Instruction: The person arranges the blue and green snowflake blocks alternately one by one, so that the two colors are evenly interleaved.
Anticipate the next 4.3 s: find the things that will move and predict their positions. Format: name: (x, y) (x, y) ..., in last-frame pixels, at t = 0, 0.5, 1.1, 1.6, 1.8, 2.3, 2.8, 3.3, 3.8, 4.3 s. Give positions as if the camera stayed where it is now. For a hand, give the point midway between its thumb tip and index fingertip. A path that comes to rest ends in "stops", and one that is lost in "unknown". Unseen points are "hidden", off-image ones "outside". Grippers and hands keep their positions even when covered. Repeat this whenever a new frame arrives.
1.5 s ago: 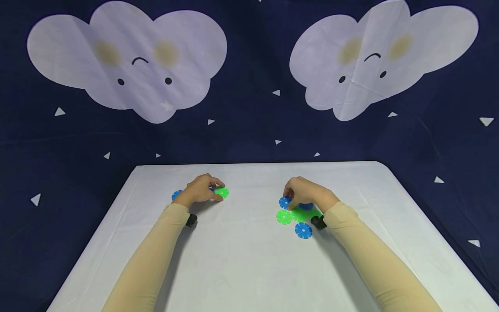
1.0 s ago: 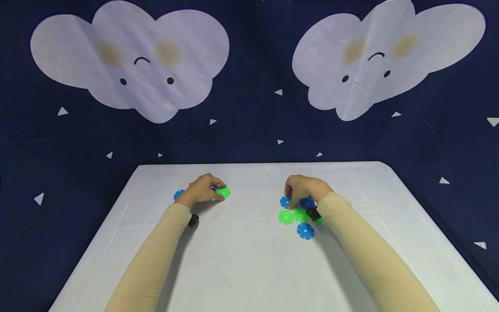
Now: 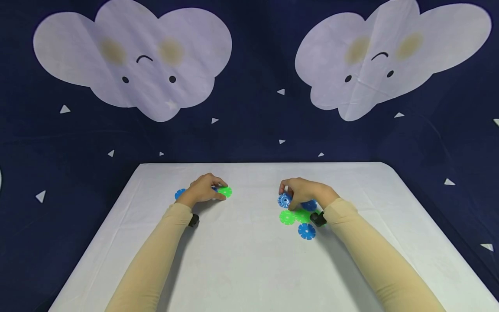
blue snowflake block: (284, 200) (284, 200) (283, 199) (271, 196) (265, 195) (254, 193) (241, 193) stops
right hand: (286, 204) (286, 204) (284, 202) (272, 198) (267, 197) (255, 195) (242, 195) stops

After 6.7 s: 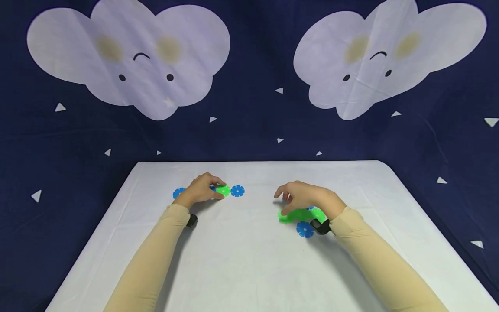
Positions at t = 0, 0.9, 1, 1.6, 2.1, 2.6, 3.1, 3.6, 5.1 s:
green snowflake block: (285, 216) (286, 215) (286, 215) (286, 216) (284, 217) (283, 215) (281, 208) (269, 195) (251, 192)
left hand: (225, 191) (226, 192) (226, 192) (234, 190) (239, 191) stops
right hand: (279, 208) (286, 217) (286, 218) (287, 218) (285, 220) (285, 218) (283, 211) (270, 197) (252, 194)

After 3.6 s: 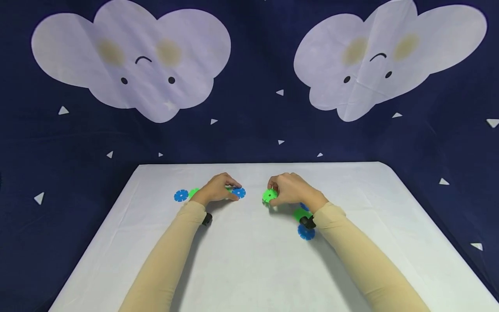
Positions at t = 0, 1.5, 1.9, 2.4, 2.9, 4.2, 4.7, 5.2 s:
green snowflake block: (270, 197) (252, 194) stops
left hand: (240, 194) (240, 193) (240, 193) (240, 193) (240, 193) (251, 193) stops
right hand: (271, 198) (253, 196) (253, 195) (252, 195) (253, 194) (291, 197) (305, 226) (305, 234)

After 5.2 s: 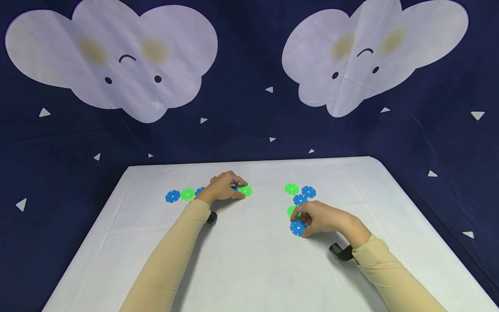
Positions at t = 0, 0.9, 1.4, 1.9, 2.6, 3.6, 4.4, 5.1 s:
blue snowflake block: (298, 228) (298, 228) (299, 229) (299, 230) (285, 205) (267, 192) (262, 191) (259, 191)
right hand: (298, 231) (298, 232) (299, 233) (300, 234) (286, 207) (268, 193) (263, 193) (259, 193)

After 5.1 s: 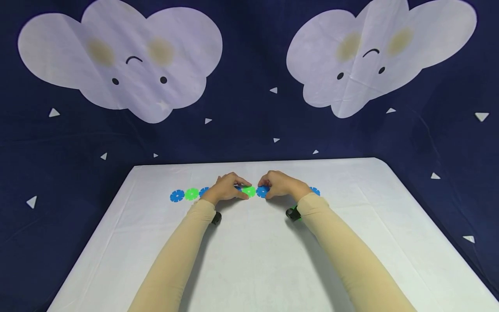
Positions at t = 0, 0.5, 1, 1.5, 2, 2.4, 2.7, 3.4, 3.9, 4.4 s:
left hand: (251, 192) (251, 192) (251, 192) (251, 193) (259, 191) (262, 191) (264, 191) stops
right hand: (263, 193) (262, 193) (264, 192) (282, 188) (292, 192) (295, 194) (298, 195) stops

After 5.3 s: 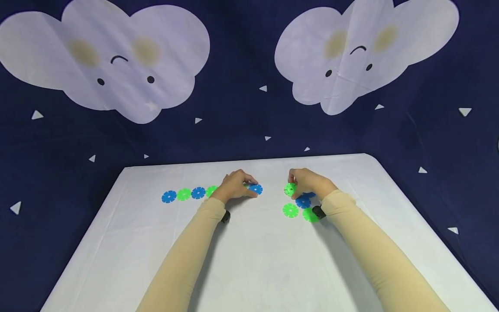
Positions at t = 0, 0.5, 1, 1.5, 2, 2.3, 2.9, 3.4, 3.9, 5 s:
green snowflake block: (290, 189) (290, 190) (290, 189) (279, 186) (273, 187) stops
left hand: (258, 190) (258, 190) (258, 190) (258, 190) (258, 190) (258, 190) (258, 190) (258, 190) (258, 190) (271, 189)
right hand: (292, 192) (291, 192) (291, 192) (280, 189) (274, 189) (272, 191) (271, 191) (270, 191) (274, 190) (310, 192)

